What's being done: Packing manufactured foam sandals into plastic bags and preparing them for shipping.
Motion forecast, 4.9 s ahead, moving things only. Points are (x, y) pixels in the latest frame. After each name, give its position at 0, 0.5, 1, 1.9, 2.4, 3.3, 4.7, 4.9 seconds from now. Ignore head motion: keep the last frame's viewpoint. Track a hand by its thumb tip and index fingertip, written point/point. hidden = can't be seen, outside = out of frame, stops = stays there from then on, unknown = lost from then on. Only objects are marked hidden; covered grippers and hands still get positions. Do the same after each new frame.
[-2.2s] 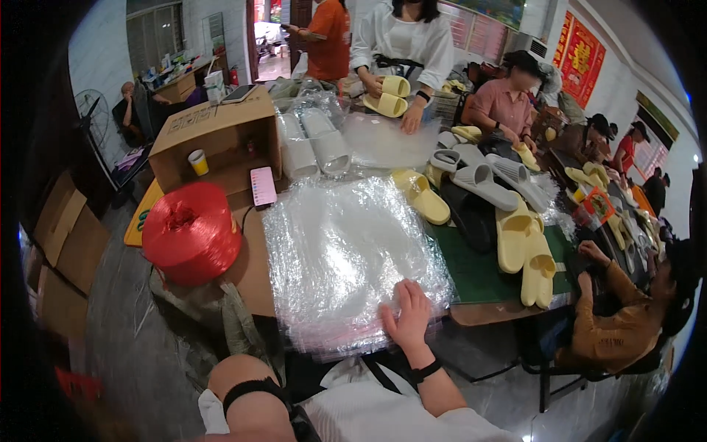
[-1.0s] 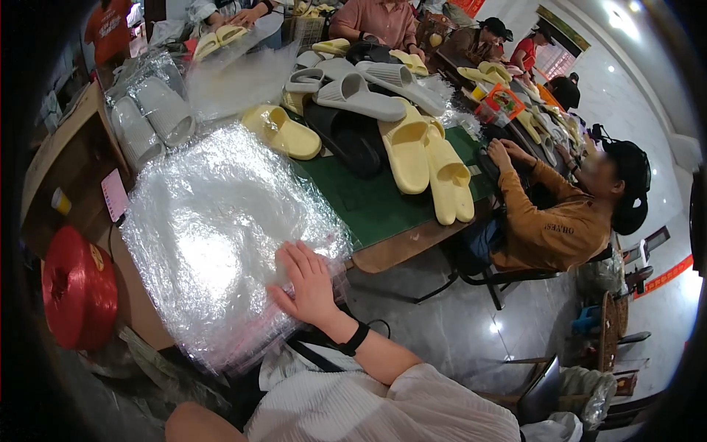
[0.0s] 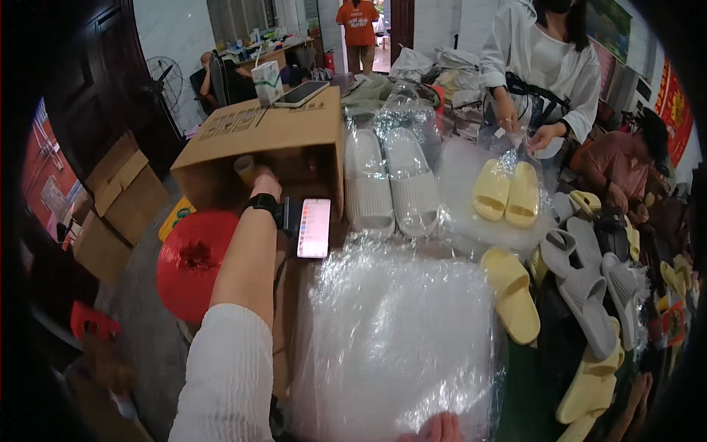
pair of yellow foam sandals: (585, 420) (585, 420) (585, 420) (608, 405) hidden (435, 393) (451, 386) (448, 381)
left hand: (271, 172)/(277, 173) (289, 162)/(293, 159) (323, 240)/(327, 260) (396, 417)/(413, 390) (397, 417)/(413, 390) (394, 415)/(408, 387) (399, 418)/(413, 390) (398, 420)/(411, 390)
right hand: (407, 439)/(439, 418) (411, 437)/(446, 420) (404, 420)/(437, 405) (618, 382)/(603, 398) unknown

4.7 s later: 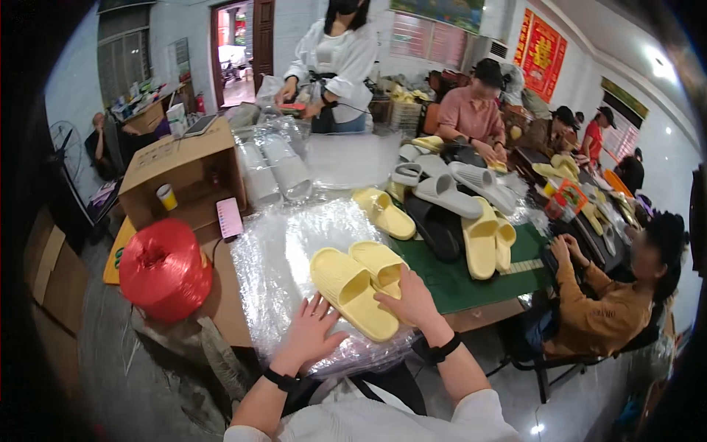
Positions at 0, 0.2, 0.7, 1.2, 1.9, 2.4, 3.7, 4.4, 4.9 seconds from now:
pair of yellow foam sandals: (362, 285) (358, 284) (362, 283) (350, 310) (360, 309) (428, 322) (398, 346) (340, 291) (331, 276)
left hand: (345, 335)/(339, 308) (345, 337)/(338, 309) (347, 335)/(339, 306) (343, 337)/(340, 312) (337, 367)/(329, 334) (347, 355)/(349, 328) (341, 316)/(350, 307) (370, 369)/(389, 351) (308, 367)/(313, 339)
right hand: (377, 297)/(399, 270) (355, 296)/(370, 272) (369, 280)/(376, 278) (357, 314)/(362, 305) (373, 318)/(374, 307) (437, 322)/(437, 307) (407, 358)/(410, 347) (346, 295)/(347, 293) (323, 311)/(333, 287)

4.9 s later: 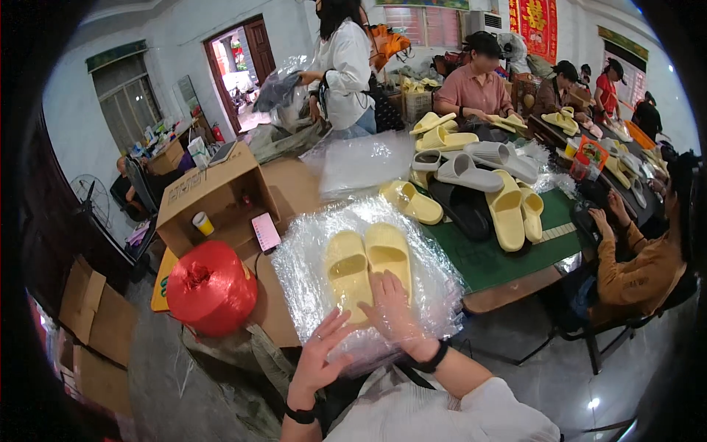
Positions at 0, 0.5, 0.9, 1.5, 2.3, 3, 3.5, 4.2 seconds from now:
left hand: (351, 354)/(355, 327) (381, 321)/(374, 289) (343, 343)/(328, 314) (328, 347)/(325, 339) (322, 344)/(323, 344) (370, 334)/(364, 307) unknown
right hand: (364, 302)/(371, 278) (385, 312)/(376, 287) (431, 327)/(428, 309) (447, 301)/(446, 309) (454, 293)/(449, 295) (383, 339)/(375, 309) (425, 323)/(438, 290) (424, 321)/(424, 308)

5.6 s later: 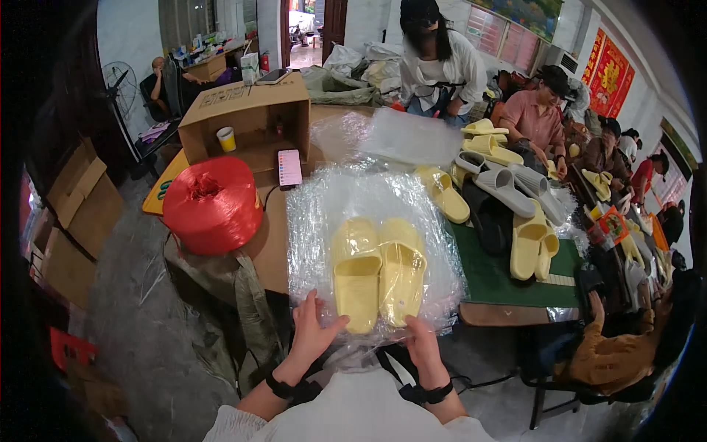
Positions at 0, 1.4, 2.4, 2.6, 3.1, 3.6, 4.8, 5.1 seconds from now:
pair of yellow foam sandals: (378, 273) (161, 275) (227, 322) (218, 332) (229, 343) hidden hidden hidden
clear plastic bag: (376, 271) (165, 280) (227, 322) (218, 332) (229, 343) hidden hidden hidden
pair of black foam sandals: hidden hidden hidden hidden (537, 253) (537, 253) (530, 250) (519, 259)
left hand: (332, 315)/(312, 288) (180, 313)/(179, 301) (231, 326)/(229, 323) (209, 347)/(202, 349) (212, 323)/(205, 324) (368, 315)/(378, 290) (369, 309)/(373, 282) (370, 311)/(375, 284)
right hand: (407, 317)/(400, 311) (394, 302)/(406, 274) (400, 300)/(411, 275) (402, 301)/(413, 275) (394, 302)/(407, 277) (386, 301)/(404, 277) (537, 258)/(546, 249) (531, 281)/(537, 270)

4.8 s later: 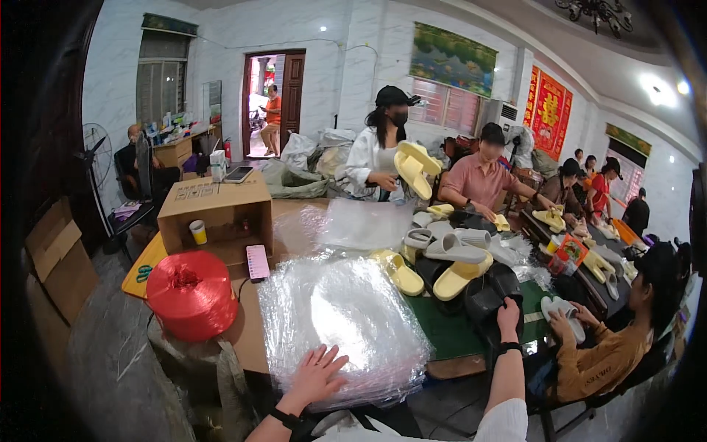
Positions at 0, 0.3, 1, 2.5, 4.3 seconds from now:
pair of black foam sandals: (493, 301) (482, 312) (372, 346) (446, 355) (367, 340)
left hand: (347, 380)/(347, 357) (347, 381)/(348, 358) (343, 382)/(336, 364) (356, 387)/(353, 357) (381, 404)/(402, 388)
right hand: (500, 306)/(507, 296) (497, 327)/(501, 316) (364, 352)/(372, 336) (445, 349)/(453, 356) (368, 358)/(374, 356)

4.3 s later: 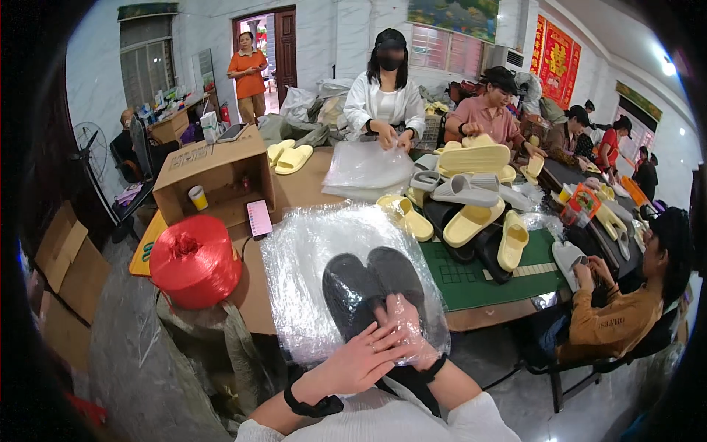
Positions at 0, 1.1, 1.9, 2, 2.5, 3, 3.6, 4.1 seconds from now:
pair of black foam sandals: (373, 293) (355, 266) stops
left hand: (391, 364)/(412, 346) (288, 346)/(293, 325) (302, 317)/(309, 314) (302, 320)/(308, 315) (328, 316)/(327, 291) (346, 323)/(345, 298) stops
right hand: (376, 312)/(383, 309) (445, 313)/(437, 317) (432, 292)/(427, 290) (431, 290)/(427, 288) (380, 307)/(384, 282) (383, 313)/(409, 289) (344, 313)/(364, 283) (345, 310)/(364, 278)

